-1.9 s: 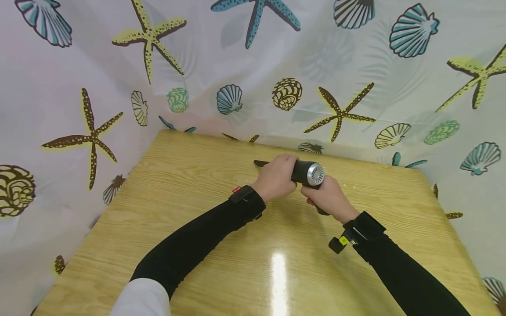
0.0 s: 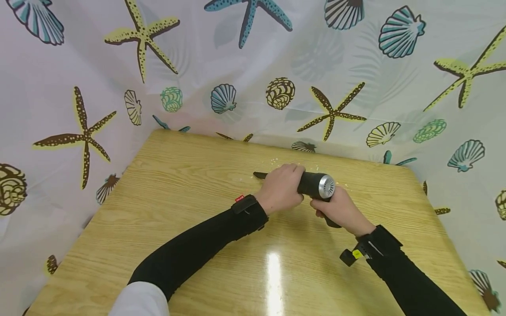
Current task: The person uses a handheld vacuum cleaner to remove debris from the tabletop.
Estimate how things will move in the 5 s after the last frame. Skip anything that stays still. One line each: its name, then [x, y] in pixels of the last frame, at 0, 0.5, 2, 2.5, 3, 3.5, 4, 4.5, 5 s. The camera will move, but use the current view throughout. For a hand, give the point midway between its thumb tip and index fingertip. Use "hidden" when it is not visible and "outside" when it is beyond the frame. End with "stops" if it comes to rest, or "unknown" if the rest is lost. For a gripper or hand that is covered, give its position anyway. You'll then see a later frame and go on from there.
black and silver handheld vacuum cleaner: [310, 183] [308, 186] [307, 187] [320, 190] [329, 193] [334, 198] [338, 204] [335, 204] [343, 207]
left hand: [299, 183] [296, 185] [294, 186] [307, 189] [315, 191] [321, 197] [322, 201] [320, 201] [328, 204]
right hand: [309, 195] [307, 198] [306, 197] [319, 200] [327, 203] [333, 209] [336, 214] [332, 213] [341, 217]

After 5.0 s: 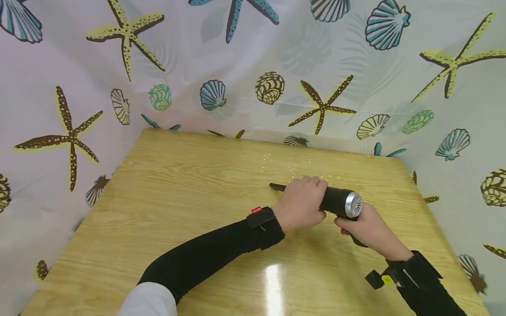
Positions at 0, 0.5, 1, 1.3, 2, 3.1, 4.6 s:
black and silver handheld vacuum cleaner: [334, 200] [341, 202] [346, 206] [347, 208] [348, 212] [368, 215] [357, 206]
left hand: [319, 198] [325, 200] [329, 204] [330, 206] [331, 210] [350, 212] [341, 203]
right hand: [332, 210] [339, 213] [343, 217] [344, 220] [345, 222] [364, 227] [353, 217]

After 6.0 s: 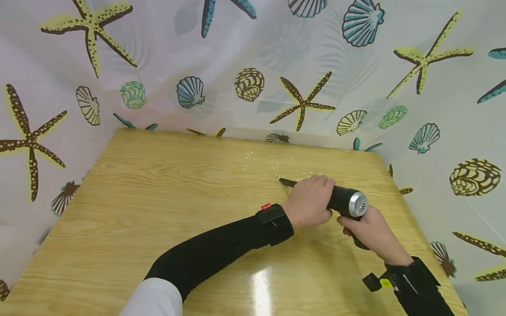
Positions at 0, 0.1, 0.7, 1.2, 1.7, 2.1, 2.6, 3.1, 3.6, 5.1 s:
black and silver handheld vacuum cleaner: [340, 198] [340, 198] [336, 194] [336, 194] [345, 200] [352, 204] [358, 213] [360, 216] [361, 218] [369, 222]
left hand: [327, 197] [327, 196] [324, 193] [323, 193] [331, 198] [337, 202] [341, 209] [342, 213] [343, 216] [352, 217]
right hand: [335, 209] [335, 208] [331, 205] [331, 204] [339, 209] [345, 213] [352, 221] [354, 226] [354, 228] [362, 232]

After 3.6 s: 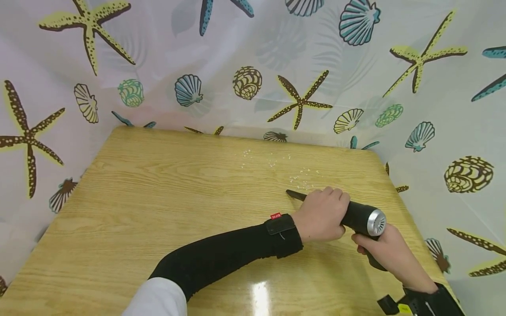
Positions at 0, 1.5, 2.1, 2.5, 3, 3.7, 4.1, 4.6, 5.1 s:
black and silver handheld vacuum cleaner: [357, 215] [365, 219] [362, 213] [368, 215] [374, 216] [376, 216] [376, 213] stops
left hand: [339, 213] [348, 214] [346, 210] [352, 212] [357, 213] [360, 212] [361, 210] [361, 209] [363, 207]
right hand: [350, 225] [358, 229] [357, 222] [362, 225] [368, 225] [370, 224] [369, 222] stops

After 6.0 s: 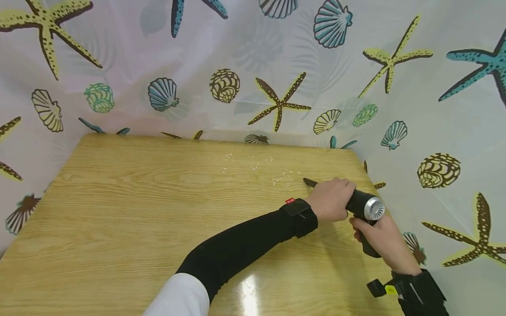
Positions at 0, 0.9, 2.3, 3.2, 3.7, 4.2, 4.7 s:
black and silver handheld vacuum cleaner: [358, 203] [354, 196] [354, 209] [345, 208] [340, 206] stops
left hand: [344, 200] [341, 193] [337, 205] [329, 203] stops
right hand: [348, 209] [344, 204] [341, 218] [333, 215] [329, 213] stops

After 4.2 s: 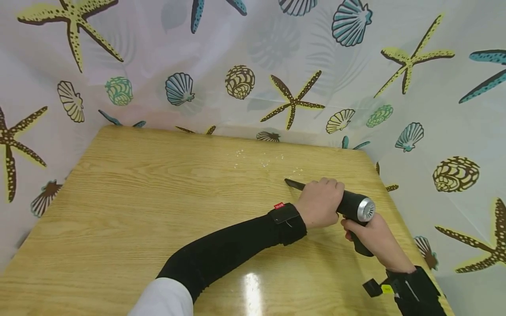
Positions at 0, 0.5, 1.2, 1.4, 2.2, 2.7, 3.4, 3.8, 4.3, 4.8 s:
black and silver handheld vacuum cleaner: [349, 205] [352, 206] [357, 204] [356, 204] [356, 198] [353, 195] [353, 195] [348, 193] [341, 186] [337, 180]
left hand: [334, 199] [337, 200] [344, 199] [344, 199] [343, 194] [341, 191] [340, 191] [336, 189] [330, 184] [325, 177]
right hand: [338, 211] [340, 212] [346, 209] [346, 209] [344, 204] [343, 202] [341, 202] [337, 201] [330, 195] [327, 187]

